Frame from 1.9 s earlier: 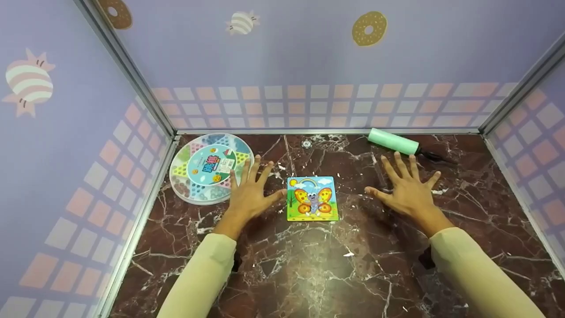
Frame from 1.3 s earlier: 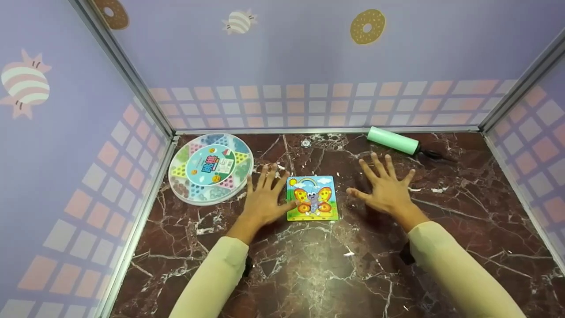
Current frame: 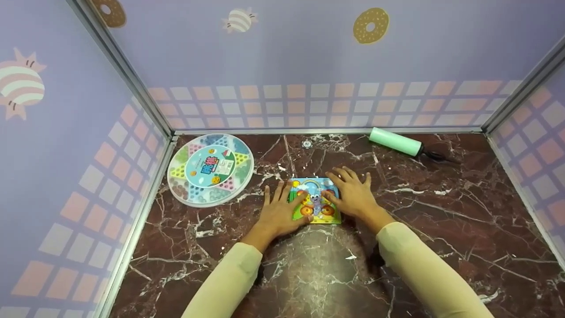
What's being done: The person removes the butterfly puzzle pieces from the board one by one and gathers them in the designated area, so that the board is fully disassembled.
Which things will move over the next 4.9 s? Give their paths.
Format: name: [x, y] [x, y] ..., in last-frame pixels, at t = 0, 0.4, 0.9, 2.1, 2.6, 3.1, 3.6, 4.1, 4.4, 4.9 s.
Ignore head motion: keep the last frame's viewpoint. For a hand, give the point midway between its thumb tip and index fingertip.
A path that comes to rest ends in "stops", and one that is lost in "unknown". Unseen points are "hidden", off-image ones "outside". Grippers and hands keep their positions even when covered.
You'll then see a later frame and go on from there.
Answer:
puzzle piece with yellow sun: [298, 185] [298, 185] [298, 185] [297, 185] [297, 185] [296, 184] [296, 184] [299, 185] [301, 185] [319, 184]
right hand: [321, 180] [308, 186] [301, 185] [294, 181] [293, 181] [292, 181] [292, 182] [294, 182] [295, 183] [312, 181]

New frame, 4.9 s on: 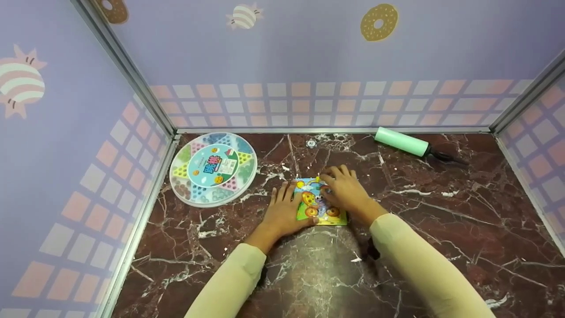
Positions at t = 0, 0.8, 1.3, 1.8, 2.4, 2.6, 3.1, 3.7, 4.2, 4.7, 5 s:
puzzle piece with yellow sun: [324, 185] [350, 181] [358, 181] [359, 182] stops
right hand: [316, 181] [346, 179] [354, 181] [357, 183] [356, 183] [356, 183] [349, 180] [322, 183] [314, 186] stops

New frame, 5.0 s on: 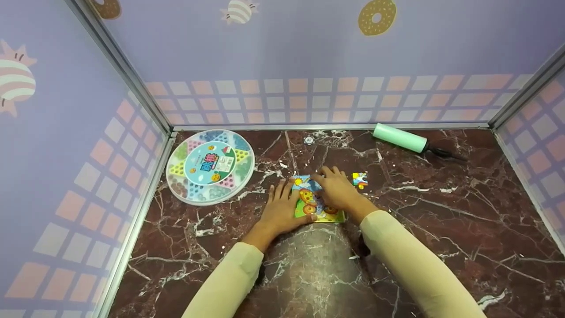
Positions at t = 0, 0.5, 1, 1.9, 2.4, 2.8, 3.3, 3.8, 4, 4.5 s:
blue puzzle piece with rainbow: [314, 183] [314, 184] [314, 183] [314, 184] [318, 183] [326, 180] [338, 180] [350, 180] [355, 180] [368, 178]
right hand: [308, 182] [308, 181] [307, 180] [307, 181] [311, 177] [319, 180] [331, 180] [344, 177] [349, 177] [361, 175]

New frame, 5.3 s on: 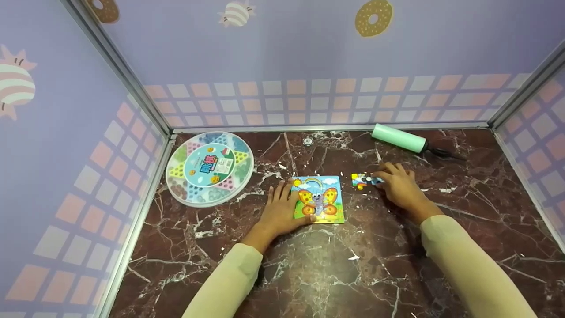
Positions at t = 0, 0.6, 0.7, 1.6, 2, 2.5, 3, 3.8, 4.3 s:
right hand: [371, 177] [370, 177] [370, 178] [366, 174] [351, 174] [331, 179] [324, 182] stops

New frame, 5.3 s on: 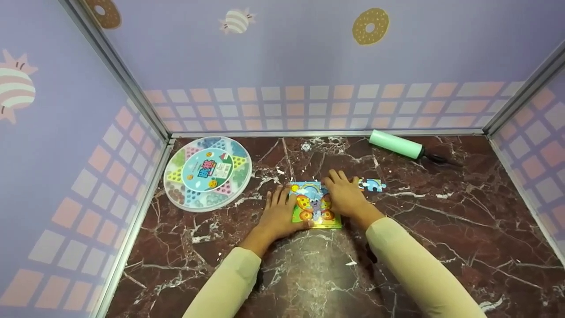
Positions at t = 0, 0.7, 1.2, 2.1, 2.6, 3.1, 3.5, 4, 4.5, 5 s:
puzzle piece with cloud and wing tip: [325, 188] [325, 188] [325, 188] [327, 189] [334, 190] [348, 189] [365, 186] [382, 186] [393, 186] [394, 187]
right hand: [320, 188] [319, 188] [318, 189] [320, 192] [327, 190] [344, 187] [359, 185] [375, 182] [384, 182] [387, 182]

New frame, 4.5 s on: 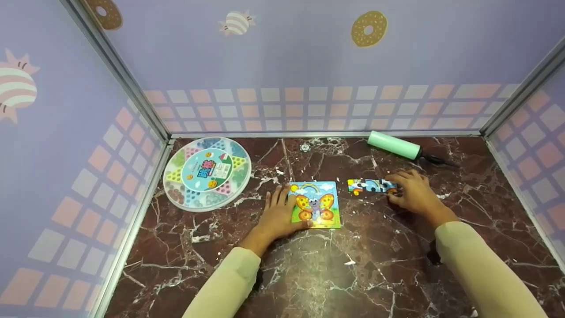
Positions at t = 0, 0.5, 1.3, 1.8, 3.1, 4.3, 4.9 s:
right hand: [383, 183] [385, 182] [378, 183] [352, 186] [298, 202] [294, 206] [292, 200]

